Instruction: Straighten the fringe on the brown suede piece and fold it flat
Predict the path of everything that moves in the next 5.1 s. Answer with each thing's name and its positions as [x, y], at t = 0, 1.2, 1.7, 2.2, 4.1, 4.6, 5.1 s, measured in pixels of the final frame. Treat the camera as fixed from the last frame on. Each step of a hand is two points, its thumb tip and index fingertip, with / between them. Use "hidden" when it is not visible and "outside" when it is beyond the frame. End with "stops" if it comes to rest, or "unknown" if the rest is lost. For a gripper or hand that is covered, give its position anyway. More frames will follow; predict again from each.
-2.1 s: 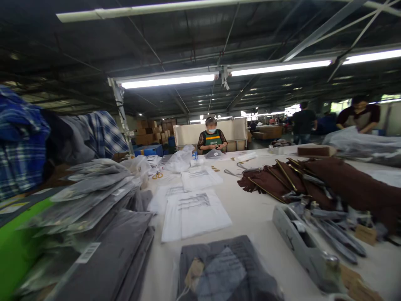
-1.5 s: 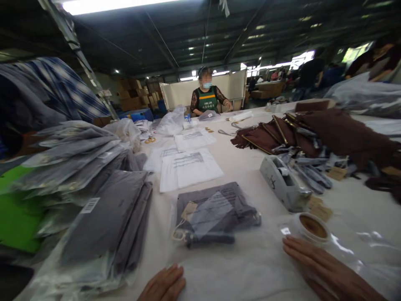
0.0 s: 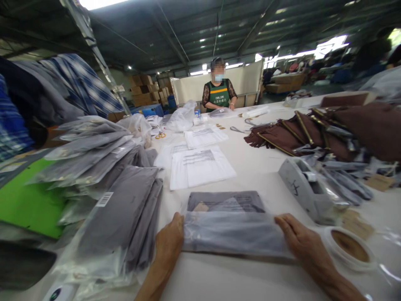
pouch packed in clear plastic bag: [231, 224] hidden hidden [221, 224] [221, 225] [218, 226] [217, 230]
right hand: [274, 218]/[274, 224] [341, 187]/[331, 198] [353, 198]/[355, 211] unknown

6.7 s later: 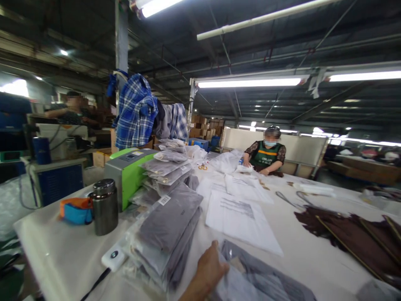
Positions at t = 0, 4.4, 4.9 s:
pouch packed in clear plastic bag: [260, 278] [180, 204] [180, 204]

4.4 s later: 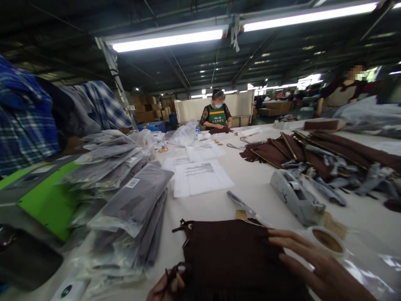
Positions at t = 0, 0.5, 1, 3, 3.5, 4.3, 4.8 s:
brown suede fringed pouch: [238, 261] [232, 262] [234, 260] [226, 196] [242, 253] [227, 249] [229, 246]
right hand: [281, 261]/[268, 244] [270, 232]/[260, 218] outside/[223, 292] [271, 203]/[269, 210] unknown

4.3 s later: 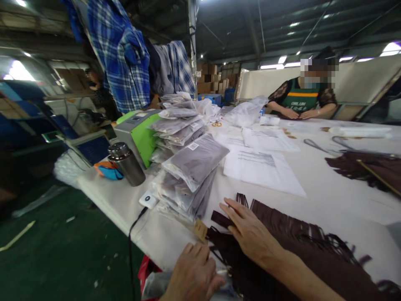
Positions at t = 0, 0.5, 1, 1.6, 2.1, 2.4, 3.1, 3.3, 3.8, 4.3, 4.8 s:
brown suede fringed pouch: [288, 261] [290, 259] [298, 268] [313, 277] [316, 284] [317, 294] [323, 298] [323, 297] [328, 299] [317, 295] [317, 278]
left hand: [226, 282]/[213, 267] [218, 275]/[211, 271] [210, 269]/[210, 268] [231, 268]/[242, 243] [234, 248]/[251, 228] [238, 238]/[256, 221] [252, 247]/[257, 236] [254, 246]/[259, 231] [286, 274]/[302, 265] [256, 253]/[253, 222] [273, 250]/[273, 231]
right hand: [235, 227]/[221, 211] [227, 250]/[215, 212] [226, 246]/[215, 238] [278, 272]/[273, 277] [298, 255]/[296, 260] [310, 243]/[302, 241] [322, 243]/[308, 240] stops

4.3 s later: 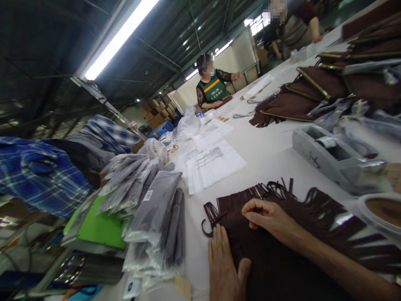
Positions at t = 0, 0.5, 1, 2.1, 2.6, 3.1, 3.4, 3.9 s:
brown suede fringed pouch: [273, 255] [260, 244] [257, 242] [259, 246] [262, 245] stops
left hand: [234, 255]/[219, 227] [232, 245]/[228, 225] [216, 226]/[213, 218] [207, 229]/[207, 223] [223, 233]/[227, 235] [204, 237]/[214, 226] [209, 234]/[219, 230] [229, 231]/[239, 230]

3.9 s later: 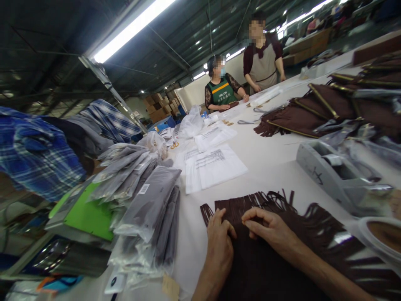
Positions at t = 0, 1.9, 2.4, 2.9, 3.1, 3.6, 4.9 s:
brown suede fringed pouch: [262, 255] [248, 252] [248, 253] [235, 263] [238, 261] [238, 251] [227, 222]
right hand: [245, 222]/[243, 223] [323, 229]/[290, 227] [301, 221]/[279, 219] [239, 286]/[229, 250] [260, 275]/[247, 241] [245, 256]/[236, 229] unknown

